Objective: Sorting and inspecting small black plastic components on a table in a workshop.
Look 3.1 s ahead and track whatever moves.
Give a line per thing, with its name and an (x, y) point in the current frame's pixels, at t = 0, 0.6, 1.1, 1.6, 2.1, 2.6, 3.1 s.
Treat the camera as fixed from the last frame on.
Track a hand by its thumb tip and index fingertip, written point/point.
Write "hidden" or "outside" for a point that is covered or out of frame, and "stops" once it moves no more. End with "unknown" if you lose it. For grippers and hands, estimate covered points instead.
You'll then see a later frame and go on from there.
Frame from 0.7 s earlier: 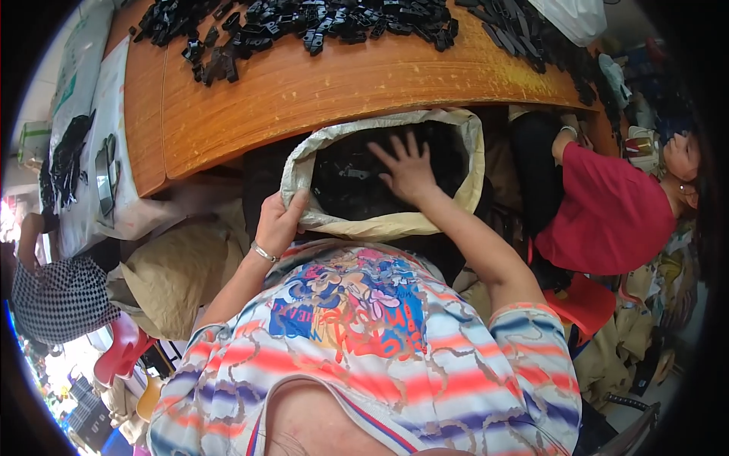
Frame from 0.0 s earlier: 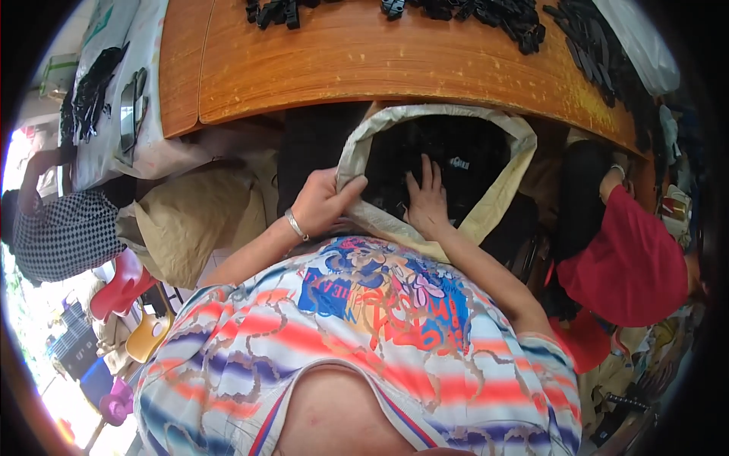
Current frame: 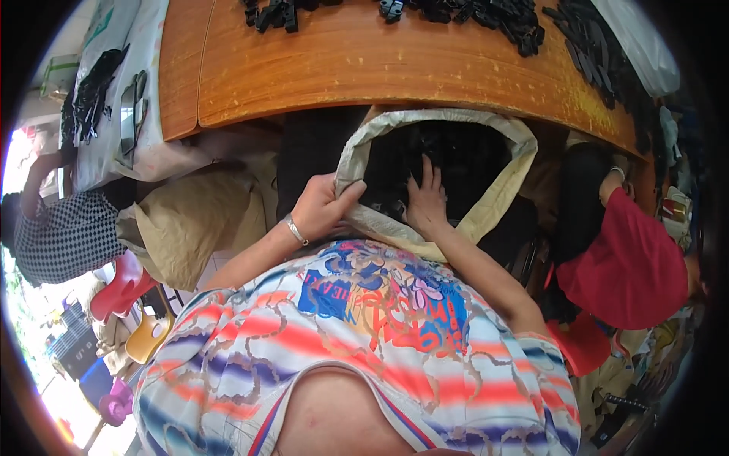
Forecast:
black plastic slotted buckle piece: hidden hidden hidden (331, 32) (361, 55) (366, 59) (357, 60)
small black plastic clip piece: hidden hidden hidden (401, 19) (388, 29) (407, 44) (374, 58)
left hand: (359, 181)/(351, 193) (374, 156)/(385, 121) (311, 44)/(301, 24) (320, 32)/(319, 28) (359, 64)/(352, 45) (354, 67)/(351, 46) (354, 68)/(351, 52)
right hand: (400, 198)/(405, 164) (424, 185)/(423, 153) (439, 130)/(441, 122) (413, 24)/(408, 15) (395, 36)/(392, 24) (408, 43)/(405, 29) (377, 64)/(369, 48)

